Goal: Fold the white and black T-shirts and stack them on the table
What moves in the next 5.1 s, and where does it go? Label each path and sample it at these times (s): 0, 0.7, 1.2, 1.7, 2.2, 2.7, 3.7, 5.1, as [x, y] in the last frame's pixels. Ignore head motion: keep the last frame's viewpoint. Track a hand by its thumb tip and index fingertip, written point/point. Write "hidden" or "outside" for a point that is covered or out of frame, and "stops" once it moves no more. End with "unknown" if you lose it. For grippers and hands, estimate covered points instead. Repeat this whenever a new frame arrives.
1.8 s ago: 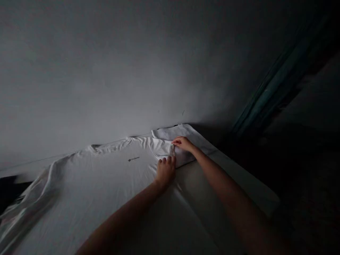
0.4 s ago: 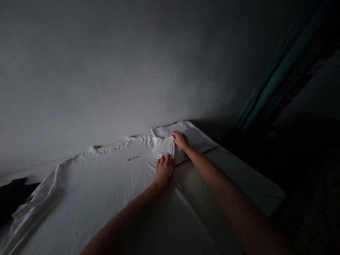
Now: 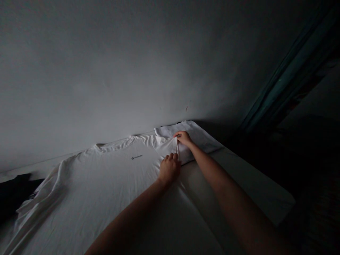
white T-shirt with small chest logo: [114, 208] [114, 208] [116, 209] [126, 206] [127, 203] [124, 216] [106, 229] [116, 224]
left hand: [178, 162]/[178, 159] [175, 156]/[175, 154] [178, 161]/[175, 160] [145, 138]/[147, 134] [145, 134]/[147, 134] [122, 165]/[124, 159] unknown
right hand: [177, 138]/[173, 137] [177, 138]/[172, 140] [179, 139]/[176, 143] [155, 147]/[158, 140] [156, 148]/[160, 140] [160, 154]/[161, 146] [32, 184]/[9, 183] [87, 164]/[88, 157]

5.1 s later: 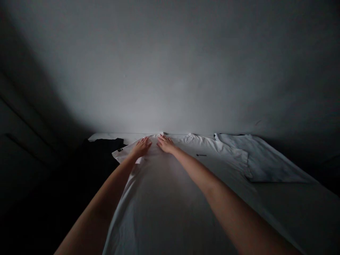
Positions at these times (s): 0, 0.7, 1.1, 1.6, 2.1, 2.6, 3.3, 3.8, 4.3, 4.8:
white T-shirt with small chest logo: [178, 202] [181, 195] [179, 191] [183, 188] [183, 191] [180, 204] [179, 224] [193, 224] [211, 217] hidden
left hand: [148, 146]/[150, 140] [161, 141]/[159, 135] [161, 139]/[158, 136] [198, 136]/[196, 135] [196, 139]/[191, 134] [161, 158]/[159, 150] [131, 201]/[127, 203] [142, 234]/[143, 225] [186, 239]/[188, 223] [209, 243]/[203, 222]
right hand: [158, 143]/[157, 138] [194, 141]/[192, 136] [197, 140]/[197, 135] [198, 139]/[199, 135] [200, 139]/[205, 135] [164, 145]/[163, 139] [128, 149]/[125, 147] [155, 132]/[155, 131] [174, 139]/[175, 138] unknown

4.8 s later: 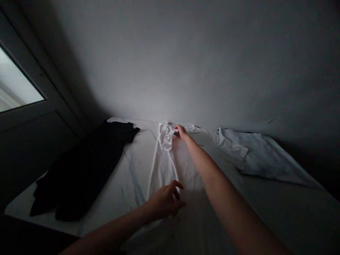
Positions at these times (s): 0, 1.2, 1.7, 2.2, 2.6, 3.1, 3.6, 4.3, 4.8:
white T-shirt with small chest logo: hidden [187, 180] [187, 180] [188, 182] [187, 179] [191, 181] [199, 187] [203, 202] [201, 199]
left hand: [183, 202]/[183, 190] [164, 122]/[165, 122] [166, 124]/[166, 123] [167, 125]/[167, 124] [173, 131]/[167, 126] [171, 144]/[173, 137] [169, 193]/[171, 188] outside outside

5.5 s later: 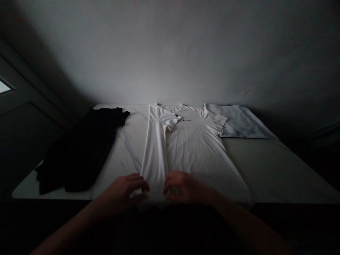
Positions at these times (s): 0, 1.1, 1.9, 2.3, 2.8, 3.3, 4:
left hand: [147, 193]/[147, 192] [155, 134]/[157, 127] [156, 135]/[156, 127] [154, 134]/[158, 128] [166, 128]/[167, 121] unknown
right hand: [167, 193]/[165, 189] [156, 167]/[159, 149] [152, 113]/[153, 109] [178, 114]/[177, 112] [223, 149]/[222, 148] [222, 151]/[222, 149] [222, 153]/[220, 150]

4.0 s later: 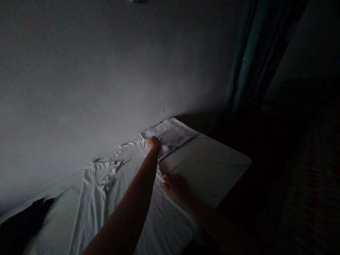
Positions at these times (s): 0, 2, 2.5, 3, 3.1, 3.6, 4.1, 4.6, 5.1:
white T-shirt with small chest logo: [133, 205] [125, 216] [123, 215] [124, 213] [124, 213] [125, 217] [125, 215] [127, 214] [126, 210]
left hand: [158, 140]/[155, 139] [123, 144]/[122, 144] unknown
right hand: [164, 184]/[163, 181] [164, 191]/[164, 187] [174, 197]/[180, 196] [179, 199]/[184, 200] [175, 192]/[178, 193] [170, 187]/[173, 188] [175, 185]/[176, 186] [171, 183]/[174, 184] [173, 182]/[174, 184]

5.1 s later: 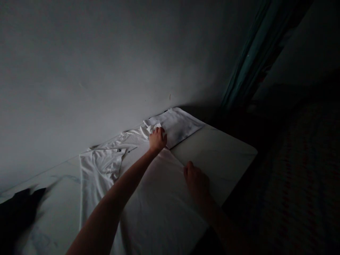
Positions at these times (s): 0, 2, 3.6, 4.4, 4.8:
white T-shirt with small chest logo: [139, 197] [132, 209] [132, 220] [129, 196] [128, 199]
right hand: [187, 168]/[188, 171] [158, 207]/[156, 207] [141, 175]/[137, 165] [136, 155]/[134, 149] [136, 155]/[134, 149]

